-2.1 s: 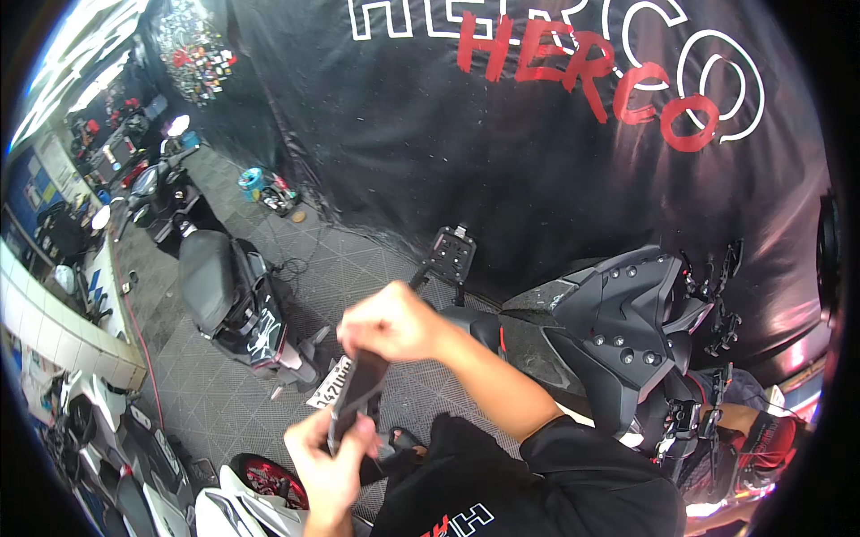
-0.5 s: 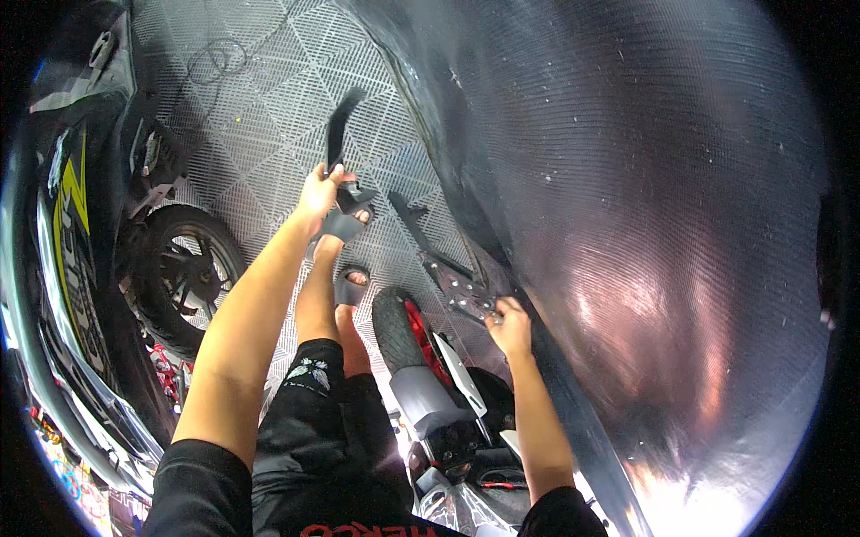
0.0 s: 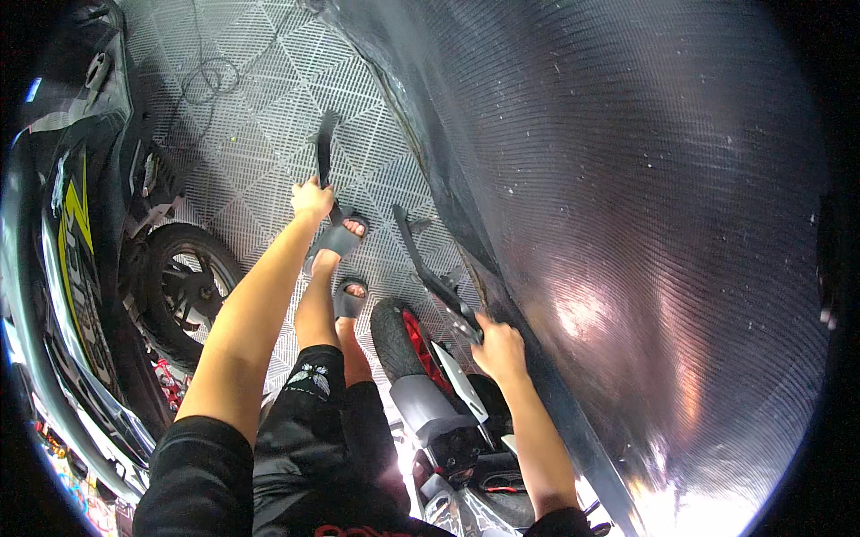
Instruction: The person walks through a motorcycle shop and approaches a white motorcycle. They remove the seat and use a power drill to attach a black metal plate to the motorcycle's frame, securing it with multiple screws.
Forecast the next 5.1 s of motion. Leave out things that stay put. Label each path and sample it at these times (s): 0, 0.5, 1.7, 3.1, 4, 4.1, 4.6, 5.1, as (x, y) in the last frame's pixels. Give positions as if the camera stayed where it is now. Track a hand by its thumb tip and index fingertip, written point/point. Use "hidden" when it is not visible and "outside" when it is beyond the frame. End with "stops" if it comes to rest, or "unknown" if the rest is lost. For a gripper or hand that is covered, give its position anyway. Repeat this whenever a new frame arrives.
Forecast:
black curved grab rail: (325, 164) (388, 134) (432, 151) hidden hidden hidden hidden hidden
black metal luggage rack with slotted plate: (441, 289) (485, 370) (538, 456) outside outside outside outside outside
left hand: (326, 185)/(312, 183) (432, 177)/(419, 179) (358, 220)/(360, 226) outside outside outside outside outside
right hand: (479, 345)/(479, 316) (573, 500)/(583, 457) (577, 525)/(609, 505) outside outside outside outside outside

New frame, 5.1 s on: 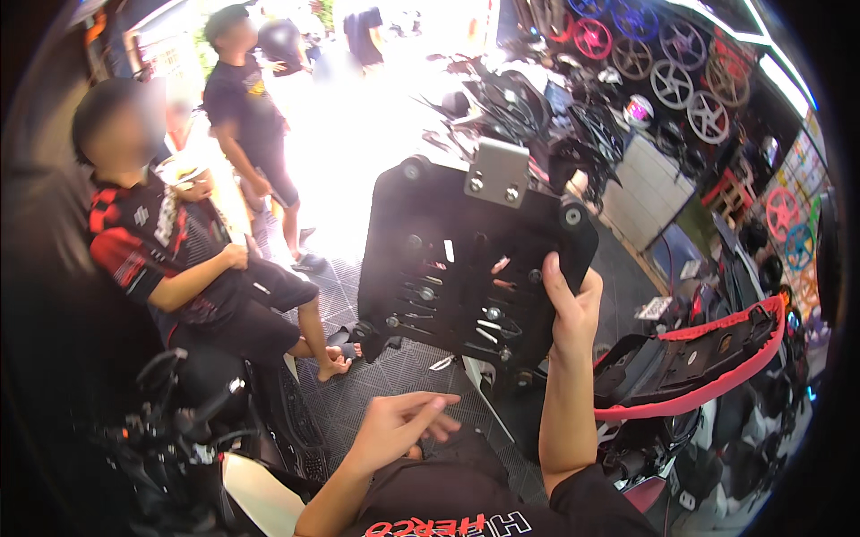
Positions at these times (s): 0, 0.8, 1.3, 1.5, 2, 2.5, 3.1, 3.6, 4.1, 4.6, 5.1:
black metal luggage rack with slotted plate: (468, 282) (483, 124) (482, 136) (468, 140) (458, 135) (450, 147) (452, 151) (450, 155) (446, 158) (447, 159) (434, 172)
left hand: (427, 395)/(429, 374) (420, 106)/(426, 117) (447, 90)/(452, 104) (437, 89)/(443, 100) (416, 101)/(424, 110) (416, 118)/(423, 128) (419, 124)/(424, 134) (413, 130)/(418, 141) (410, 133)/(414, 144) (408, 139)/(413, 151) (407, 144)/(413, 156)
right hand: (544, 257)/(530, 247) (514, 85)/(504, 97) (611, 213)/(617, 217) (573, 243)/(574, 248) (545, 213)/(548, 219) (528, 211)/(532, 219) (528, 215)/(532, 225) (523, 216)/(530, 226) (519, 218)/(526, 227) (517, 221)/(525, 216) (500, 213)/(503, 211)

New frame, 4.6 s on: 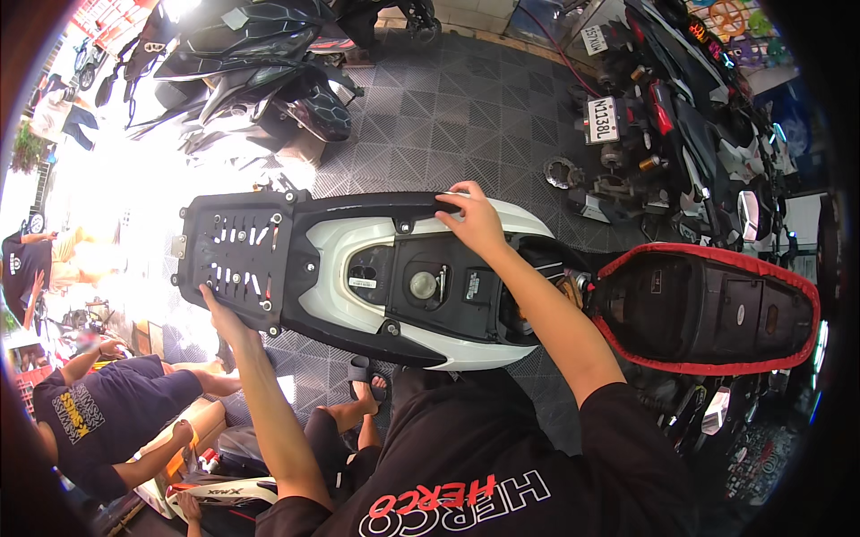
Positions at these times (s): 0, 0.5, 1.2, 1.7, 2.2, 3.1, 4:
small silver bolt: hidden hidden hidden hidden (391, 328) (391, 328) (418, 323)
left hand: (201, 286)/(220, 272) (206, 284)/(224, 271) (367, 327)/(351, 286) (384, 302)/(362, 261) (371, 299)/(352, 272) (382, 340)/(383, 350) (436, 321)/(435, 319)
right hand: (439, 218)/(440, 197) (409, 234)/(410, 224) (412, 231)/(410, 226) (424, 270)/(428, 266) (480, 318)/(480, 314) (530, 315)/(527, 324) (705, 490)/(661, 536)

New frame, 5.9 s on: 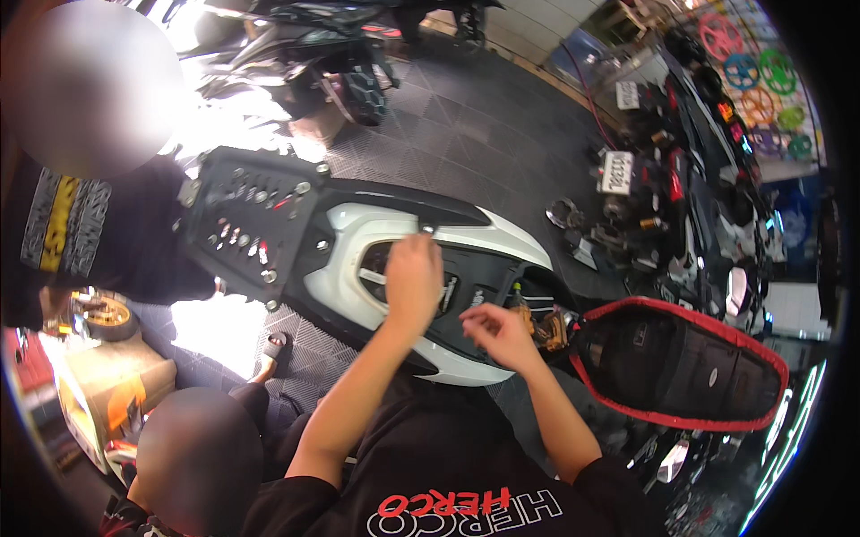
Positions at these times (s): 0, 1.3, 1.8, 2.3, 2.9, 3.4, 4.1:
orange cordless impact driver: (540, 322) (540, 322) (540, 322) (540, 322) (507, 319) (557, 329) (556, 325)
small silver bolt: (427, 230) (405, 224) (403, 230) (404, 229) (405, 226) (411, 229) hidden
left hand: (432, 253)/(426, 246) (409, 222)/(397, 227) (408, 228)/(398, 226) (408, 225)/(394, 226) (405, 225)/(397, 226) (413, 227)/(404, 228) (414, 226)/(407, 222)
right hand: (468, 331)/(464, 321) (711, 433)/(719, 429) (707, 421)/(707, 422) (634, 386)/(622, 381) (510, 331)/(512, 310) (543, 341)/(549, 331) (540, 336)/(538, 324)

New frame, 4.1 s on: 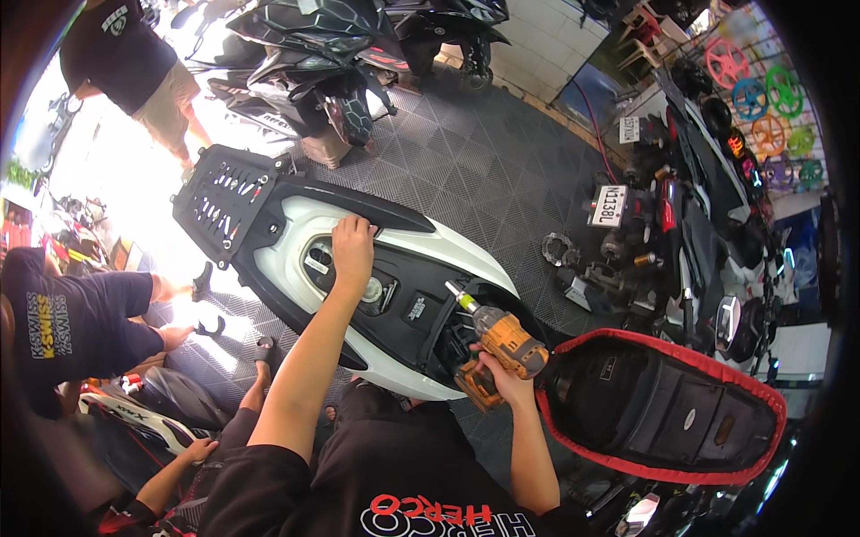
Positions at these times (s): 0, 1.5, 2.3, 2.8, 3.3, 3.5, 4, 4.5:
orange cordless impact driver: (503, 346) (418, 219) (416, 217) (424, 215) (423, 214) (417, 213) (412, 267) (359, 336)
left hand: (374, 229)/(368, 225) (374, 216)/(417, 210) (373, 204)/(409, 197) (378, 202)/(423, 199) (376, 202)/(422, 200) (389, 237)/(412, 239) (313, 307)/(291, 319) (314, 306)/(296, 316)
right hand: (483, 354)/(484, 343) (416, 241)/(409, 216) (411, 241)/(409, 217) (415, 242)/(410, 212) (418, 240)/(411, 213) (413, 238)/(409, 215) (409, 293)/(407, 270) (382, 358)/(370, 338)

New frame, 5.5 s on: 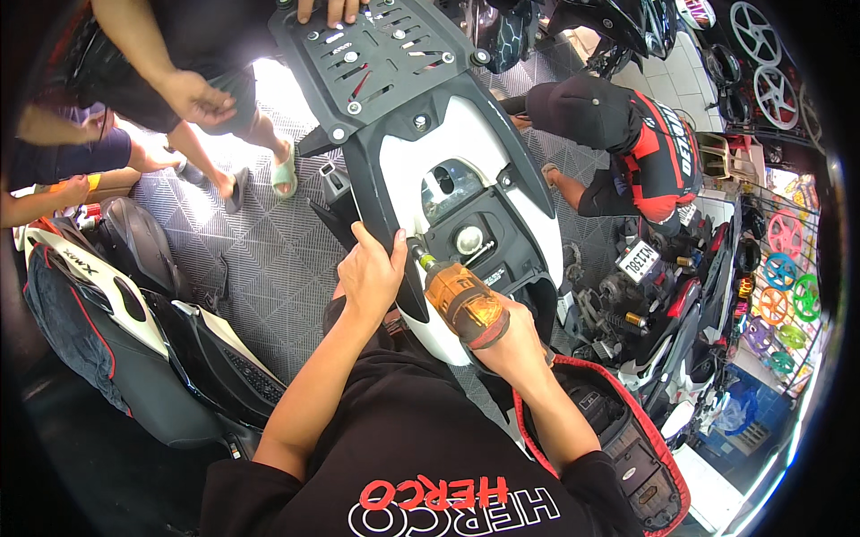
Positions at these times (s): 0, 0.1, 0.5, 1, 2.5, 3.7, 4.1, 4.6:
orange cordless impact driver: (465, 305) (466, 305) (473, 304) (529, 346) (515, 364) (475, 311) stops
left hand: (400, 233)/(365, 230) (400, 233)/(364, 229) (400, 232)/(362, 227) (395, 233)/(354, 225) (408, 191)/(398, 189) (393, 200)/(401, 191) stops
right hand: (458, 322)/(462, 290) (459, 324)/(464, 290) (464, 326)/(465, 299) (505, 361)/(512, 339) (504, 380)/(517, 343) (464, 336)/(471, 303) (467, 331)/(472, 306) (464, 333)/(472, 297)

